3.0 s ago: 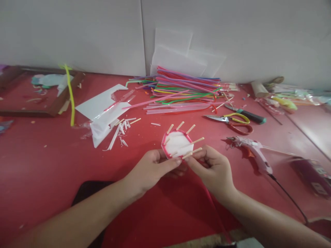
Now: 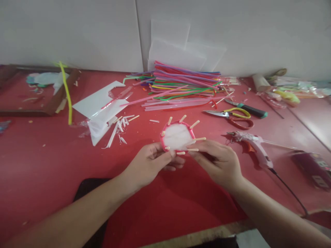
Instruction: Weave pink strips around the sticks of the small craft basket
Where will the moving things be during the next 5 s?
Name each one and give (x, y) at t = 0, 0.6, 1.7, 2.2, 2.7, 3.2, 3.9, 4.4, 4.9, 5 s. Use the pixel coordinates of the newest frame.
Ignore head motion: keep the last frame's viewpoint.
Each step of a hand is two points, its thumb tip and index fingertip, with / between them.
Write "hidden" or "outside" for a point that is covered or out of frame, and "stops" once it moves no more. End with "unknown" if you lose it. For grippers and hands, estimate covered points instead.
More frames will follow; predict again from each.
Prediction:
small white craft basket with wooden sticks: (177, 137) (177, 135) (173, 134) (168, 126) (171, 130) (173, 134) (174, 129) (181, 138) (179, 140) (179, 140)
long pink weaving strip: (233, 203) hidden (221, 197) (209, 187) (213, 175) (215, 196) (215, 200) stops
left hand: (177, 150)/(180, 153) (174, 146)/(178, 151) (168, 148)/(166, 152) (167, 138)/(168, 145) (170, 140)/(168, 147) (173, 145)/(175, 150) (176, 144)/(179, 147) (180, 152)/(184, 153) (179, 150)/(182, 146) (179, 149)/(182, 147)
right hand: (192, 151)/(186, 150) (192, 151)/(192, 151) (192, 155)/(193, 166) (192, 164)/(191, 170) (206, 147)/(205, 155) (186, 152)/(182, 150) (186, 157)/(181, 148) (186, 157)/(181, 156) (184, 157)/(176, 155) (184, 158)/(176, 156)

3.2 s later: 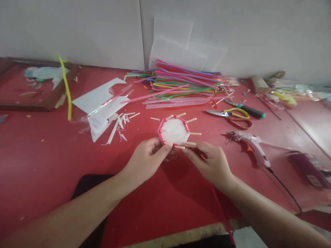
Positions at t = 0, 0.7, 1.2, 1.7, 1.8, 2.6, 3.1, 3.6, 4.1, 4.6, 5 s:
small white craft basket with wooden sticks: (174, 132) (175, 126) (182, 135) (179, 138) (179, 138) (175, 137) (186, 145) (187, 144) (187, 140) (178, 136) (185, 146)
long pink weaving strip: (215, 193) (215, 196) (215, 197) (214, 196) (214, 196) (210, 187) (213, 193) (212, 192) (212, 191) (212, 191) (214, 196)
left hand: (174, 143)/(176, 148) (177, 141)/(179, 144) (180, 149)/(184, 151) (180, 147)/(183, 144) (179, 146)/(182, 145) (172, 146)/(172, 149) (171, 155)/(178, 158) (174, 154)/(178, 160) (174, 153)/(178, 156) (172, 139)/(174, 143) (177, 148)/(178, 146)
right hand: (186, 149)/(182, 147) (186, 154)/(182, 145) (186, 154)/(182, 153) (184, 155)/(177, 153) (184, 155)/(177, 154) (205, 150)/(224, 138) (183, 151)/(234, 122) (184, 151)/(229, 121) (186, 147)/(224, 116) (189, 155)/(193, 144) (181, 169)/(181, 156)

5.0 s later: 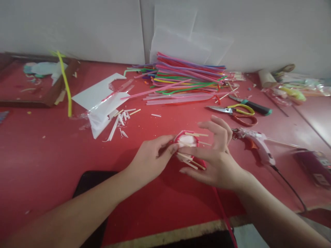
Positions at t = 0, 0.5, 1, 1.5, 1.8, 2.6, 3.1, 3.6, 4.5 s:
small white craft basket with wooden sticks: (187, 143) (185, 144) (186, 142) (181, 127) (178, 129) stops
long pink weaving strip: (217, 194) (217, 194) (218, 194) (223, 199) (222, 198) (221, 194) (221, 195) (220, 195) (218, 190)
left hand: (179, 145)/(180, 143) (178, 147)/(179, 146) (177, 141)/(176, 144) (178, 139)/(170, 136) (184, 148)/(183, 142) (180, 139)/(180, 144) (179, 138)/(181, 143) (178, 138)/(178, 144) (175, 143)/(177, 135)
right hand: (183, 166)/(182, 153) (183, 166)/(179, 154) (187, 159)/(186, 152) (184, 156)/(181, 149) (186, 153)/(184, 145) (192, 149)/(187, 148) (185, 157)/(183, 158) (192, 150)/(191, 153) (192, 147)/(190, 148)

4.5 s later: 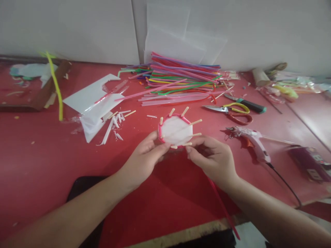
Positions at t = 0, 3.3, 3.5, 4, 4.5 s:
small white craft basket with wooden sticks: (176, 131) (169, 125) stops
long pink weaving strip: (215, 191) (207, 180) stops
pink hot glue gun: (253, 138) (222, 157) stops
left hand: (171, 144)/(173, 136) (172, 141)/(170, 132) (170, 139)/(169, 132) (169, 141)/(167, 134) (169, 142)/(164, 137)
right hand: (188, 148)/(186, 150) (213, 159)/(206, 156) (210, 159)/(205, 156) (211, 157)/(208, 155) (211, 158)/(207, 157)

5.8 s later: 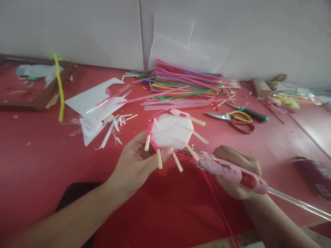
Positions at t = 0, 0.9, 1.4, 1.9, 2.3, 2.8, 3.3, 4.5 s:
small white craft basket with wooden sticks: (172, 131) (171, 130) (169, 130) (167, 129) (175, 135) (178, 139) (180, 143) (184, 144)
long pink weaving strip: (213, 193) (211, 192) (211, 190) (210, 188) (212, 191) (218, 202) (221, 207) (221, 204)
pink hot glue gun: (229, 172) (231, 170) (229, 166) (224, 130) (219, 133) (225, 136) stops
left hand: (171, 151)/(171, 131) (173, 150)/(167, 135) (172, 149)/(167, 133) (169, 142)/(165, 135) (173, 147)/(170, 143) (177, 151)/(174, 143) (180, 156)/(176, 146) (191, 166)/(186, 143)
right hand: (217, 167)/(217, 168) (219, 165)/(219, 168) (220, 165)/(221, 167) (220, 139)/(234, 150) (224, 143)/(225, 143) (196, 169)/(194, 169) (199, 159)/(198, 166) (193, 160)/(199, 165)

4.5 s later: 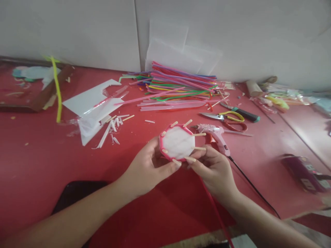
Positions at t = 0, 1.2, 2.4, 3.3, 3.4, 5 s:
small white craft basket with wooden sticks: (178, 143) (177, 142) (174, 142) (178, 144) (178, 145) (160, 130)
long pink weaving strip: (210, 197) (219, 216) (219, 216) (220, 216) (220, 216) (200, 178)
pink hot glue gun: (216, 134) (216, 134) (216, 134) (216, 134) (216, 134) (234, 138)
left hand: (183, 163)/(179, 141) (179, 160)/(173, 146) (178, 156)/(171, 141) (181, 161)/(176, 146) (181, 161)/(177, 147) (163, 144)/(160, 142)
right hand: (186, 158)/(192, 162) (184, 161)/(185, 167) (184, 160)/(183, 162) (190, 162)/(190, 170) (190, 162)/(190, 170) (244, 148)/(244, 148)

